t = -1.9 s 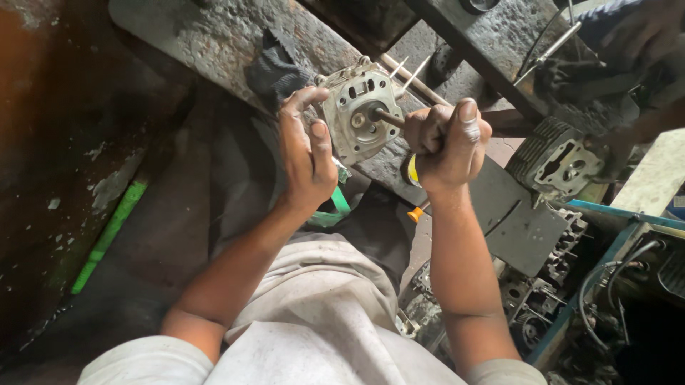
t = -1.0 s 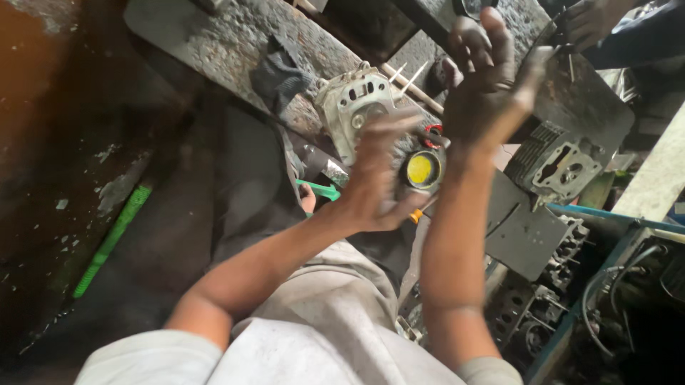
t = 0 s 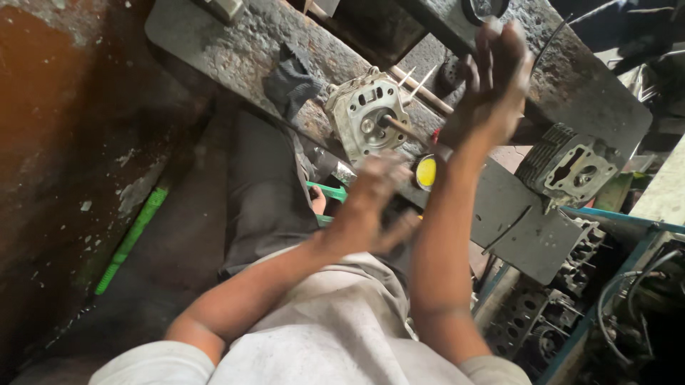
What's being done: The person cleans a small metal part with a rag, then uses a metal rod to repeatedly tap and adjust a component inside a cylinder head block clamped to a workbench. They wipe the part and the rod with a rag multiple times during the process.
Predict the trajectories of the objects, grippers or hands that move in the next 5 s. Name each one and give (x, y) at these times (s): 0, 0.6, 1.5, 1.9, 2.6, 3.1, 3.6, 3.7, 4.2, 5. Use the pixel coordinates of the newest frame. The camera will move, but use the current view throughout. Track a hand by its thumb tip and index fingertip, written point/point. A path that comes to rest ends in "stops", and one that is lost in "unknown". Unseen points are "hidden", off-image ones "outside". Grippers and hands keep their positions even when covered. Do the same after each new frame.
left hand: (413, 212)/(400, 159) (364, 152)/(327, 83) (357, 146)/(327, 85) (357, 176)/(342, 134) (351, 190)/(351, 146) (349, 191)/(353, 150) (349, 190)/(355, 150) (349, 190)/(356, 150) (348, 197)/(357, 168) (365, 149)/(369, 102)
right hand: (523, 75)/(513, 38) (454, 145)/(446, 137) (407, 127)/(425, 133) (426, 136)/(428, 119) (411, 130)/(426, 119) (406, 130)/(418, 121) (406, 133)/(417, 123) (407, 133)/(418, 123) (412, 130)/(423, 120) (414, 131)/(431, 120)

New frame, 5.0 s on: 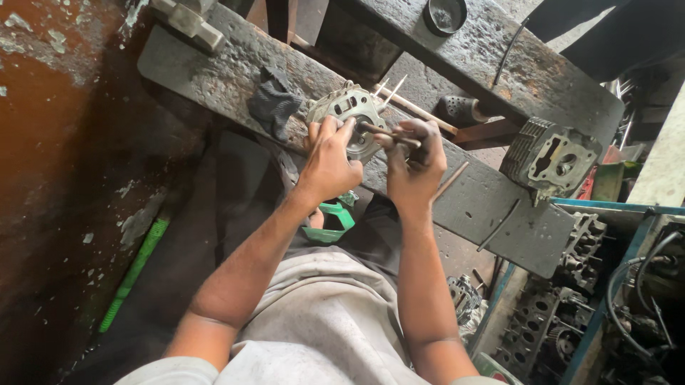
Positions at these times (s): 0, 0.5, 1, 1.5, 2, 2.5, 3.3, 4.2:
brown rod with rubber tip: (396, 137) (406, 134) (415, 135) (396, 140) (394, 138) (396, 140) (396, 146) (410, 144)
dark gray rag: (272, 103) (272, 103) (272, 103) (272, 103) (272, 103) (265, 90) (268, 102) (268, 102)
left hand: (352, 162)/(351, 118) (361, 164)/(351, 118) (363, 163)/(352, 118) (326, 153)/(354, 125) (302, 120)/(276, 81) (278, 97)/(272, 97) (446, 152)/(442, 98) (450, 181)/(428, 107)
right hand: (391, 139)/(405, 127) (425, 136)/(436, 126) (442, 136)/(458, 122) (382, 137)/(392, 127) (388, 136)/(401, 118) (425, 124)/(416, 131) (447, 121)/(433, 106) (473, 99)/(476, 73)

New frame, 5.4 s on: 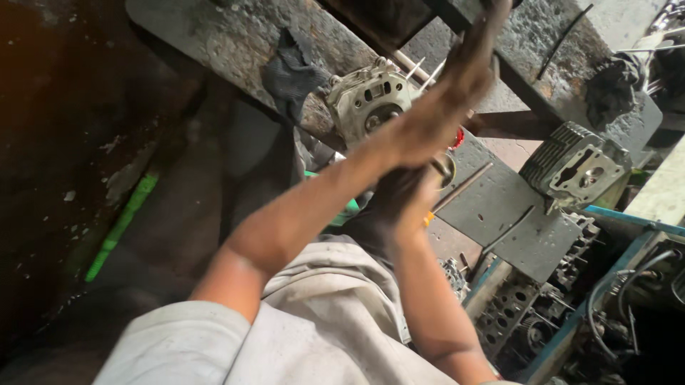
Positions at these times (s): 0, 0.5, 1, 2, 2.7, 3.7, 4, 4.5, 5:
left hand: (485, 116)/(481, 40) (364, 162)/(347, 122) (311, 117)/(293, 86) (473, 120)/(489, 63) (475, 203)/(460, 122) (394, 230)/(380, 176) (362, 204)/(351, 162) (361, 205)/(361, 165) (363, 206)/(363, 154)
right hand: (448, 156)/(446, 127) (547, 126)/(487, 134) (482, 100)/(464, 137) (457, 143)/(449, 104) (483, 117)/(480, 85) (581, 94)/(536, 54) (510, 127)/(473, 143) (507, 121)/(473, 146) (494, 146)/(453, 143)

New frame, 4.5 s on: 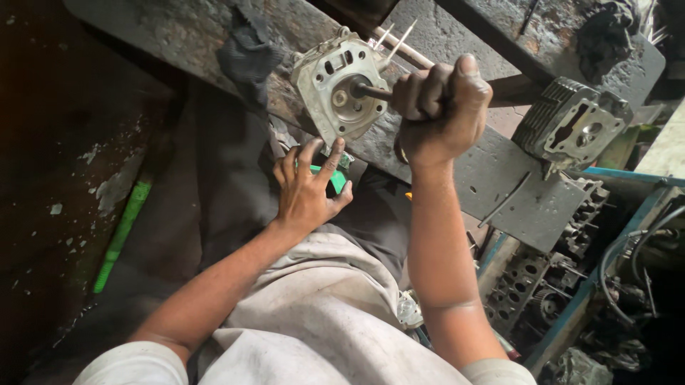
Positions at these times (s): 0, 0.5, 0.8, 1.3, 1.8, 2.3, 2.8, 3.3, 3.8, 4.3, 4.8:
brown rod with rubber tip: (402, 101) (400, 106) (400, 100) (409, 101) (409, 97) (429, 95) (412, 97) (411, 111) (405, 104) hidden hidden
dark gray rag: (248, 58) (248, 58) (248, 58) (248, 58) (248, 58) (248, 58) (248, 58) (246, 37) (236, 55) stops
left hand: (349, 185)/(343, 143) (347, 184)/(340, 130) (346, 136)/(346, 75) (351, 134)/(346, 75) (351, 133)/(345, 72) (354, 138)/(354, 77) (291, 91)/(300, 39) (268, 45)/(257, 37) (459, 121)/(466, 37) (467, 76)/outside (466, 114)/(457, 14)
right hand: (479, 72)/(448, 105) (459, 96)/(422, 102) (401, 107)/(411, 96) (411, 102)/(402, 90) (415, 101)/(419, 83) (450, 102)/(463, 80) (411, 102)/(414, 85) (467, 92)/(439, 119) (496, 85)/(468, 92) (434, 115)/(426, 71) (463, 95)/(461, 51)

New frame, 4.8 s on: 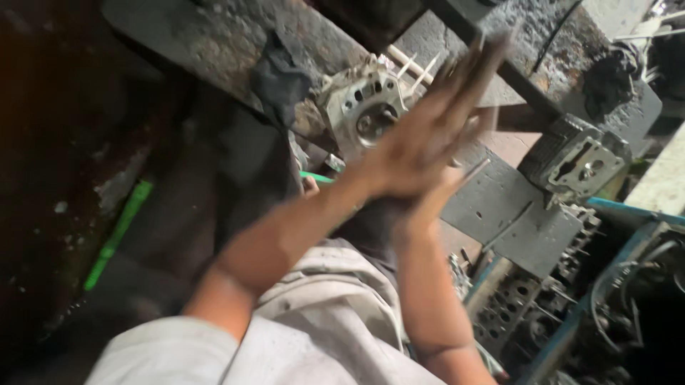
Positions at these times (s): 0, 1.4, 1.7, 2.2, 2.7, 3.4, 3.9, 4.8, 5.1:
brown rod with rubber tip: hidden (417, 145) (415, 146) (428, 144) (427, 141) (415, 140) (411, 136) (434, 139) (419, 142)
left hand: (485, 148)/(482, 59) (322, 140)/(314, 111) (361, 168)/(342, 126) (461, 231)/(449, 157) (463, 202)/(450, 104) (345, 157)/(335, 123) (340, 144)/(330, 111) (478, 216)/(458, 136) (481, 138)/(474, 63)
right hand: (477, 128)/(476, 86) (497, 140)/(457, 176) (530, 128)/(451, 143) (528, 74)/(538, 44) (486, 92)/(491, 54) (503, 148)/(462, 168) (465, 140)/(449, 177) (523, 78)/(525, 42) (458, 139)/(456, 101)

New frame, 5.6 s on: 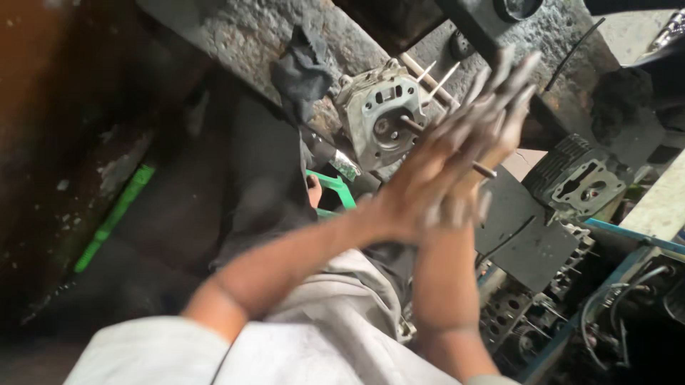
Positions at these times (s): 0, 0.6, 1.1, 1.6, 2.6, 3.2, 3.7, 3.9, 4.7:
brown rod with rubber tip: (447, 147) (439, 150) (446, 161) (439, 115) (424, 206) (331, 246) (321, 272) (316, 285) (310, 273)
dark gray rag: (302, 75) (302, 75) (302, 75) (302, 75) (328, 142) (290, 261) (331, 252) (337, 270) (291, 281)
left hand: (484, 206)/(495, 127) (451, 270)/(454, 196) (319, 164)/(303, 132) (290, 169)/(275, 143) (310, 144)/(297, 144) (288, 248)/(281, 223) (303, 245)/(307, 232) (308, 255)/(314, 248) (291, 269)/(289, 264)
right hand: (523, 109)/(526, 73) (556, 67)/(560, 26) (450, 164)/(457, 149) (471, 122)/(472, 106) (456, 220)/(444, 218) (349, 267)/(356, 262) (317, 278)/(314, 273) (326, 294)/(318, 311) (310, 282)/(302, 281)

